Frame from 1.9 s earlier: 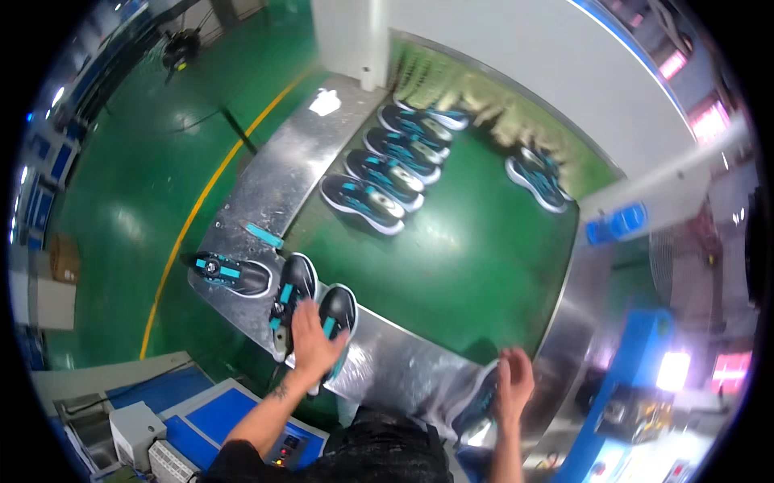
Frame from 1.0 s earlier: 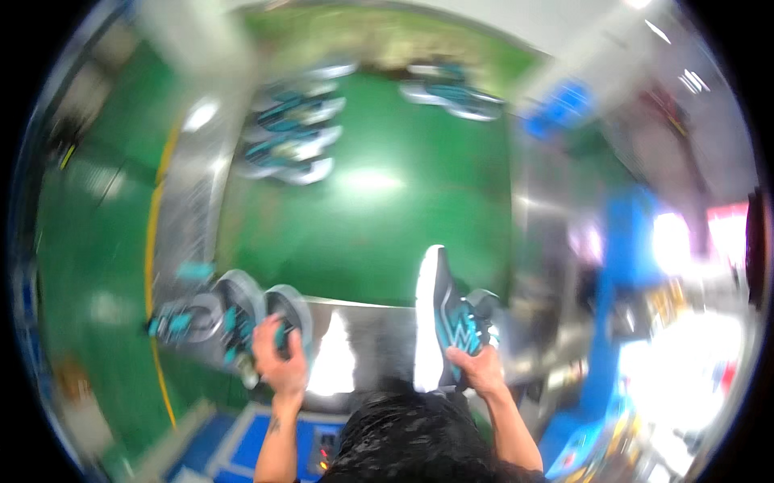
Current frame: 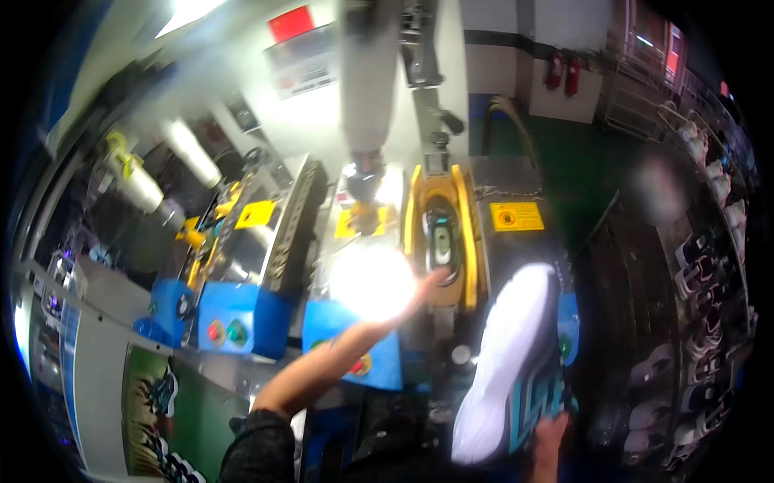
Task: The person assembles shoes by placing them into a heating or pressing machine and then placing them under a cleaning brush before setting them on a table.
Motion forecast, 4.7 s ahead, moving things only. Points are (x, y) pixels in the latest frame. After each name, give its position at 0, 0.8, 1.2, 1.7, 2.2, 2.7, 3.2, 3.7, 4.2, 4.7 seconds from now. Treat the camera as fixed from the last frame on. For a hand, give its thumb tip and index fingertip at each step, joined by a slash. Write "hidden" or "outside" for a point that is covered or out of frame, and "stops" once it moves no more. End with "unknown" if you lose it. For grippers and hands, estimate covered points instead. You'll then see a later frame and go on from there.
black and teal sneaker: (514, 368) (444, 262) (424, 241) (413, 270) stops
black and teal sneaker: (440, 239) (330, 402) (262, 442) (305, 438) outside (231, 464) (237, 465) stops
black and teal sneaker: (167, 394) (167, 394) (167, 394) (167, 394) (167, 394) (167, 394) (167, 394) (184, 432) (165, 471) (261, 407)
left hand: (433, 284)/(402, 257) (296, 446)/(293, 391) (280, 478)/(281, 473) (283, 455)/(290, 452) outside (237, 473)/(226, 468) (208, 463)/(199, 457) (199, 450)/(197, 447) (156, 482)/(177, 468) (215, 319)/(204, 305)
right hand: (532, 423)/(543, 382) (465, 242)/(458, 254) (423, 233)/(446, 216) (325, 351)/(338, 309) (197, 459)/(185, 439) unknown

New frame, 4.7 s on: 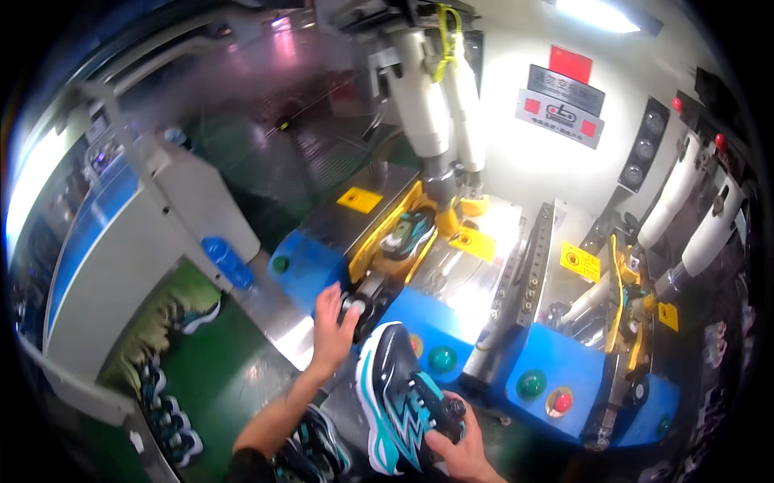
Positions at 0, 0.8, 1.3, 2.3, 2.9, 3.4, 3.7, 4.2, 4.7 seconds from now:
black and teal sneaker: (405, 405) (395, 279) (411, 236) (415, 232) (415, 232) (415, 232) (415, 232) hidden hidden
black and teal sneaker: (408, 233) (290, 281) (288, 403) (352, 405) (352, 405) (372, 430) (377, 481) outside outside
left hand: (354, 309)/(335, 290) (240, 313)/(247, 305) (270, 437)/(266, 432) (351, 353)/(338, 335) (357, 391)/(322, 365) (364, 443)/(343, 427) outside outside outside/(205, 478)
right hand: (422, 437)/(438, 398) (410, 252)/(407, 260) (402, 229)/(420, 221) (321, 310)/(318, 284) (431, 391)/(446, 354) (403, 456)/(411, 427) outside outside outside/(319, 466)

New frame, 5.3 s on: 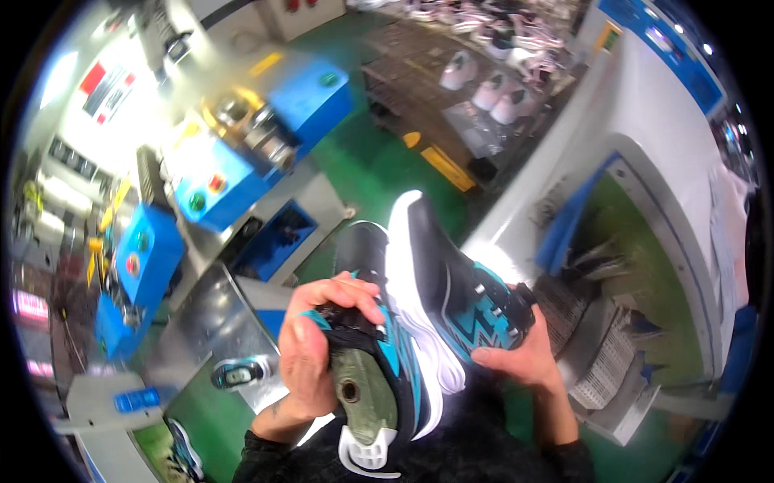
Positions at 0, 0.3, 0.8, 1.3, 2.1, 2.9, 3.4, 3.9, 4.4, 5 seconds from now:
black and teal sneaker: (457, 296) (501, 314) (499, 319) (606, 344) (629, 349) (629, 349) (629, 349) hidden hidden hidden
black and teal sneaker: (375, 350) (462, 344) (386, 322) (472, 314) (553, 377) (564, 347) (570, 356) hidden hidden hidden
left hand: (291, 326)/(343, 296) (389, 301)/(433, 289) (274, 247)/(331, 263) (380, 201)/(420, 216) (536, 276)/(537, 309) (579, 293)/(559, 306) (573, 320)/(571, 311) (389, 375)/(391, 359) (320, 470)/outside (330, 468)/(332, 477)
right hand: (468, 359)/(487, 291) (493, 378)/(519, 320) (506, 359)/(520, 326) (615, 347)/(643, 346) (634, 355)/(646, 342) (522, 366)/(572, 339) (515, 358)/(562, 343) (459, 307)/(477, 280) (242, 433)/(234, 422) outside

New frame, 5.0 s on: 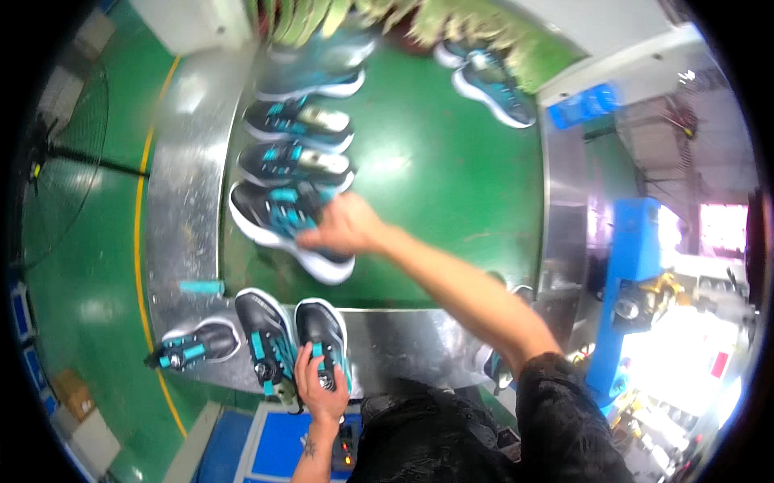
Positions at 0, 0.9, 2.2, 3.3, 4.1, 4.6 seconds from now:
black and teal sneaker: hidden (614, 455) (548, 428) (546, 418) (480, 369) (480, 369)
black and teal sneaker: (290, 227) (572, 475) (599, 420) (630, 428) hidden hidden
black and teal sneaker: (493, 95) (493, 95) (493, 95) (493, 95) (493, 95) (553, 133)
left hand: (336, 369)/(320, 357) (575, 467)/(594, 444) (529, 448)/(523, 426) (534, 452)/(530, 425) (477, 330)/(473, 298) (427, 233)/(440, 214)
right hand: (310, 245)/(340, 227) outside/(554, 476) (599, 419)/(599, 426) (581, 420)/(597, 411) (564, 360)/(568, 348) (549, 141)/(566, 129)

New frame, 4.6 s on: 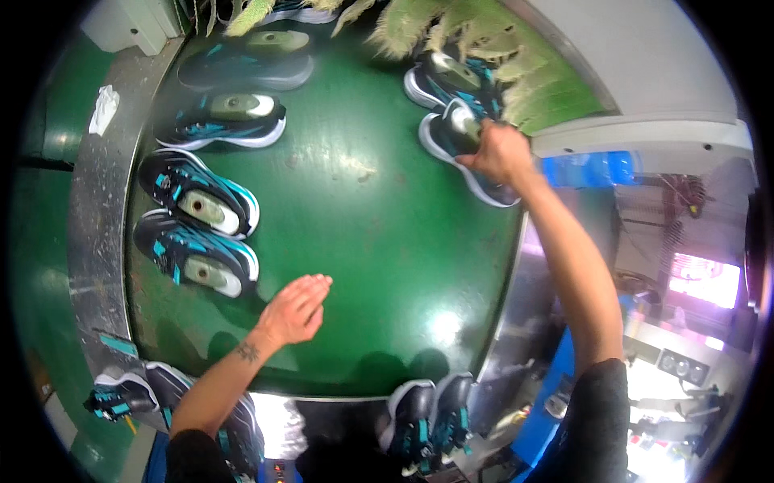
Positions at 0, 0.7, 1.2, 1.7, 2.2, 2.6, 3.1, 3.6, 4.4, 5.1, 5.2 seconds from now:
black and teal sneaker: (411, 425) (411, 425) (411, 425) (411, 425) (411, 425) (411, 425) (411, 425) (411, 425) outside outside hidden
black and teal sneaker: (618, 297) (618, 297) (618, 297) (608, 362) (467, 291) (497, 346) (494, 425) outside outside outside outside
black and teal sneaker: (469, 155) outside outside (559, 474) (606, 370) (611, 373) (611, 439) (611, 439) hidden hidden hidden
left hand: (318, 305)/(328, 285) outside (592, 426)/(602, 406) (628, 365)/(624, 355) (483, 372)/(478, 334) (509, 424)/(503, 396) outside/(493, 479) outside outside unknown
right hand: (462, 167)/(487, 146) outside outside outside/(548, 481) (611, 368)/(611, 375) (618, 371)/(616, 376) outside outside outside unknown

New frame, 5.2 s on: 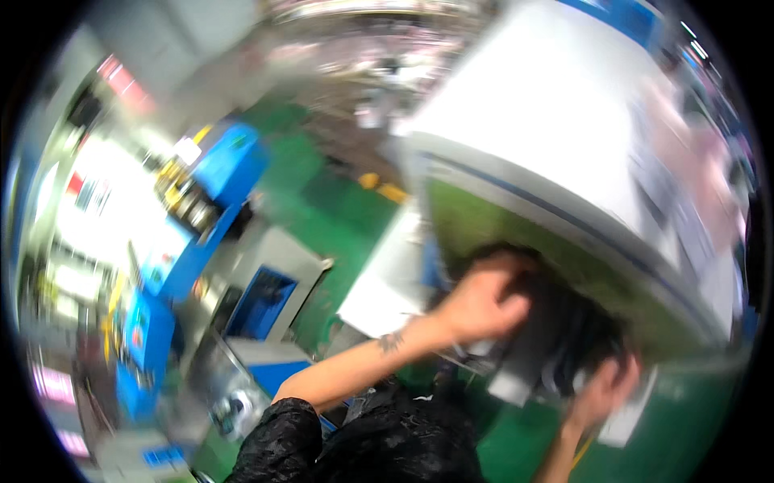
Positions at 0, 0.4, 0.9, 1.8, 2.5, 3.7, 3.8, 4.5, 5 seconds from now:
black and teal sneaker: hidden hidden hidden (181, 112) (243, 129) (199, 292) (192, 282) (188, 428) (177, 420)
black and teal sneaker: outside outside outside (163, 309) (330, 133) (237, 103) (207, 94) hidden hidden
left hand: (519, 304)/(528, 278) (271, 400)/(269, 391) outside (187, 351)/(175, 353) (248, 120)/(234, 123) (199, 329)/(212, 333) (189, 319)/(201, 321) (209, 446)/(215, 461) (228, 437)/(224, 442)
right hand: (605, 356)/(619, 347) (293, 350)/(289, 334) outside (179, 299)/(181, 287) (363, 154)/(386, 149) (234, 113)/(246, 90) (201, 127)/(202, 98) (208, 347)/(205, 345) (165, 407)/(163, 399)

